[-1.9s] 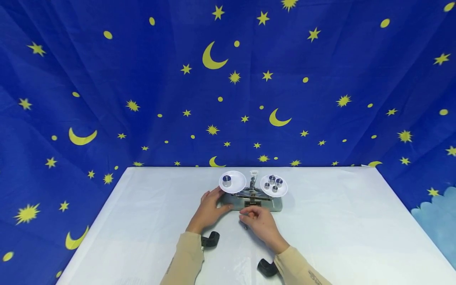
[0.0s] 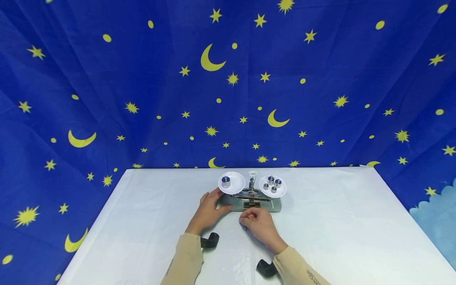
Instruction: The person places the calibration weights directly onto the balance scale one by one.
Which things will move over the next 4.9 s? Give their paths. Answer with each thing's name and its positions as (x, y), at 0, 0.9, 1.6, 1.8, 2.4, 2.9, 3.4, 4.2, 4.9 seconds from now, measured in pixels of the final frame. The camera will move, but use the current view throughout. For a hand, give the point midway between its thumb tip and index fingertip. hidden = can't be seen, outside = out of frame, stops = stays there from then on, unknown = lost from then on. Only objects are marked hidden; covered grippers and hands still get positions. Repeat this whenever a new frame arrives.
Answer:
medium silver calibration weight: (241, 221) (240, 220) (240, 217) (239, 216) (238, 214) (238, 209) (238, 202) (238, 195) (236, 187)
right hand: (239, 220) (239, 218) (238, 216) (238, 216) (237, 214) (237, 209) (236, 204) (236, 194) (235, 186)

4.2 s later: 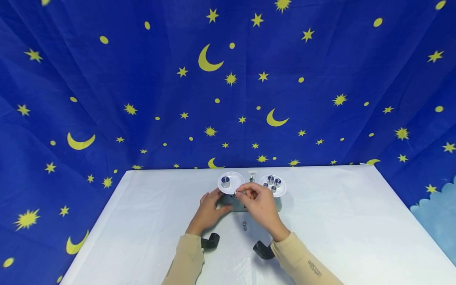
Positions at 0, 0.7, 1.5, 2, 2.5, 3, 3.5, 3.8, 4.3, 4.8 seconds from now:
medium silver calibration weight: (237, 195) (235, 187) (233, 180) stops
right hand: (235, 194) (234, 186) (232, 179) (231, 176) (230, 175) (230, 176) (230, 176) (230, 176) (232, 177) (236, 183)

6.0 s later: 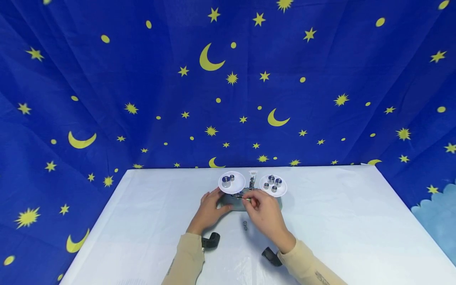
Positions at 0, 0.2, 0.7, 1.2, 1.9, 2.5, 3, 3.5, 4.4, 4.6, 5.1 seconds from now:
right hand: (242, 201) (243, 204) (243, 210) (244, 213) (243, 217) (242, 220) (243, 221) (243, 222) (242, 221) (243, 220) (244, 217)

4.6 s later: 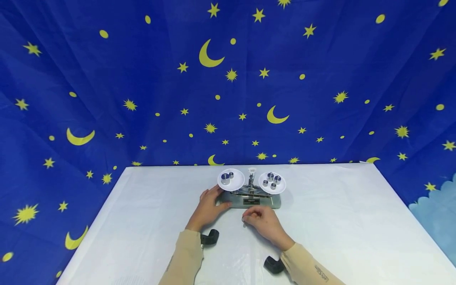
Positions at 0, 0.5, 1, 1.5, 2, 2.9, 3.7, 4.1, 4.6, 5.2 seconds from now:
small silver calibration weight: (244, 220) (244, 218) (244, 214) (245, 210) (242, 206) (241, 195) (239, 186) (237, 183) stops
right hand: (242, 218) (243, 214) (243, 213) (243, 210) (241, 206) (239, 193) (237, 186) (236, 183) (236, 180) (234, 179)

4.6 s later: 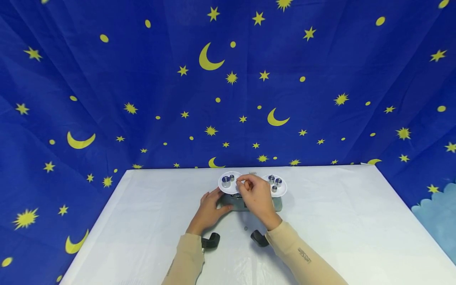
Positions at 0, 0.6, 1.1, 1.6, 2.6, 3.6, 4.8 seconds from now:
right hand: (236, 182) (235, 181) (234, 182) (235, 182) (237, 185) (243, 203) (245, 221)

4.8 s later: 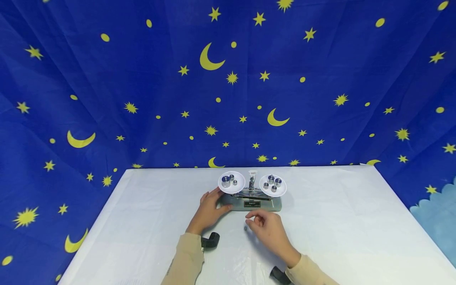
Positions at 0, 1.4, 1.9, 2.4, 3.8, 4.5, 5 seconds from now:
tiny silver calibration weight: (245, 228) (245, 228) (245, 228) (245, 228) (241, 226) (239, 221) (237, 216)
right hand: (245, 221) (243, 229) (243, 229) (243, 229) (239, 227) (237, 222) (235, 218)

